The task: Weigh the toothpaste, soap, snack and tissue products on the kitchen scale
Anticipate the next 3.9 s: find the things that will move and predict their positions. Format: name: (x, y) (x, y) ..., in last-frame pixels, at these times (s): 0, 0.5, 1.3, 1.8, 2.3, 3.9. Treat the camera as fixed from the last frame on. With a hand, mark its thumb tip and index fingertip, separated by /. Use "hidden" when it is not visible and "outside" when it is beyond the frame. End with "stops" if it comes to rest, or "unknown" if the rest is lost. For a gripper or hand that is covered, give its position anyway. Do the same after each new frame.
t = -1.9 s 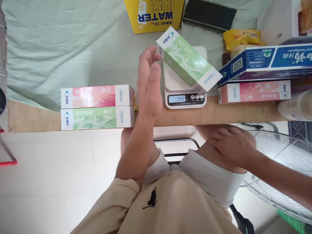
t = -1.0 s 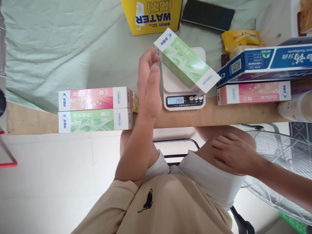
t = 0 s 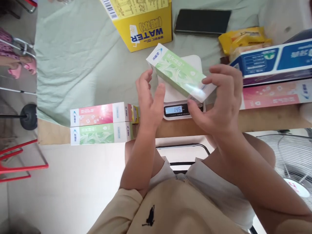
green toothpaste box: (180, 73) (179, 75) (129, 91) (120, 98) (108, 99) (110, 98)
left hand: (160, 86)/(152, 71) (161, 101)/(158, 74) (27, 122)/(57, 111) (40, 118)/(72, 99) (44, 112)/(78, 97) unknown
right hand: (190, 97)/(196, 77) (189, 100)/(195, 82) (144, 102)/(140, 86) (147, 102)/(138, 91) (139, 115)/(131, 93) (151, 132)/(150, 106)

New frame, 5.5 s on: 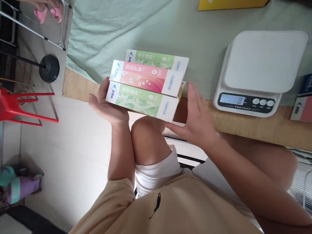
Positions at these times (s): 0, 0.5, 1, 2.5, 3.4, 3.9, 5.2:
pink toothpaste box: (303, 109) (303, 109) (303, 109) (303, 109) (307, 106) outside outside
green toothpaste box: (142, 101) (141, 100) (141, 101) (135, 97) stops
left hand: (86, 93)/(108, 79) (99, 87)/(111, 81) (98, 86)/(117, 84) unknown
right hand: (162, 125)/(184, 84) (162, 117)/(175, 88) (164, 118)/(173, 84) unknown

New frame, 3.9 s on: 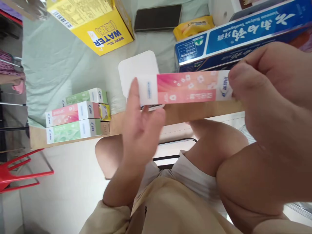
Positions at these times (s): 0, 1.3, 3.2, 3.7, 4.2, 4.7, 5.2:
pink toothpaste box: (188, 88) (110, 76) (84, 98) (67, 103) (68, 100) stops
right hand: (231, 63)/(229, 91) (146, 99)/(151, 98) (86, 99)/(91, 89) (96, 102)/(90, 86) (84, 98)/(88, 81) (119, 101)/(123, 99) (203, 71)/(203, 68)

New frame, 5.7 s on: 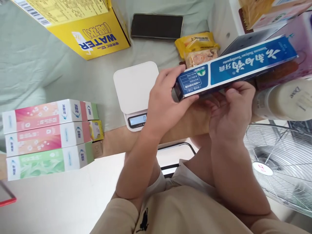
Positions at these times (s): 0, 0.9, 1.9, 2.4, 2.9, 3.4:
blue Yunnan Baiyao toothpaste box: (236, 67) (135, 92) (131, 94) (131, 94) (131, 94) (135, 94)
left hand: (198, 99)/(189, 69) (105, 97)/(86, 74) (97, 126)/(84, 89) (91, 124)/(77, 89) (97, 119)/(89, 86) (99, 112)/(98, 84)
right hand: (227, 91)/(232, 88) (176, 106)/(182, 97) unknown

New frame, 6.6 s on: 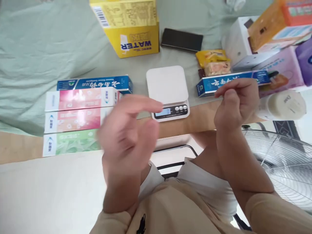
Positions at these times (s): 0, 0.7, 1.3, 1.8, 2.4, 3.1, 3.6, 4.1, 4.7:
blue Yunnan Baiyao toothpaste box: (232, 83) (249, 79) (250, 88) (193, 86) (180, 77) (180, 77) (181, 76) (179, 78) (99, 67)
right hand: (221, 96)/(218, 94) (254, 81)/(252, 78) (284, 82)/(290, 68) (221, 87)/(220, 85) (228, 97)/(230, 84) (211, 98)/(217, 85) (197, 102)/(207, 81) (191, 96)/(197, 84) (120, 88)/(123, 67)

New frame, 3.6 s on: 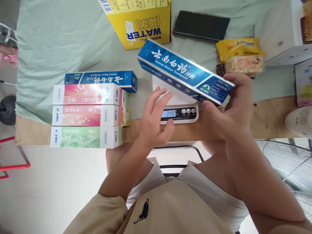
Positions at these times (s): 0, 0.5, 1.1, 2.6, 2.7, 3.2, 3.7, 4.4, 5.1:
blue Yunnan Baiyao toothpaste box: (185, 73) (183, 75) (90, 61) (88, 71) stops
clear-wrapped pastry snack: (245, 64) (245, 64) (245, 64) (245, 64) (245, 64) (242, 63) (247, 66) (177, 86) (177, 86)
left hand: (172, 120)/(173, 95) (141, 143)/(145, 115) (72, 116)/(80, 98) (68, 118)/(78, 116) (157, 113)/(166, 112) (250, 84)/(244, 73) unknown
right hand: (203, 105)/(220, 79) (197, 98)/(207, 81) (111, 85)/(116, 61) (248, 90)/(232, 96) (223, 93)/(217, 92) (236, 80)/(258, 52) (239, 75)/(251, 55) (206, 82)/(207, 72) (197, 97)/(196, 74)

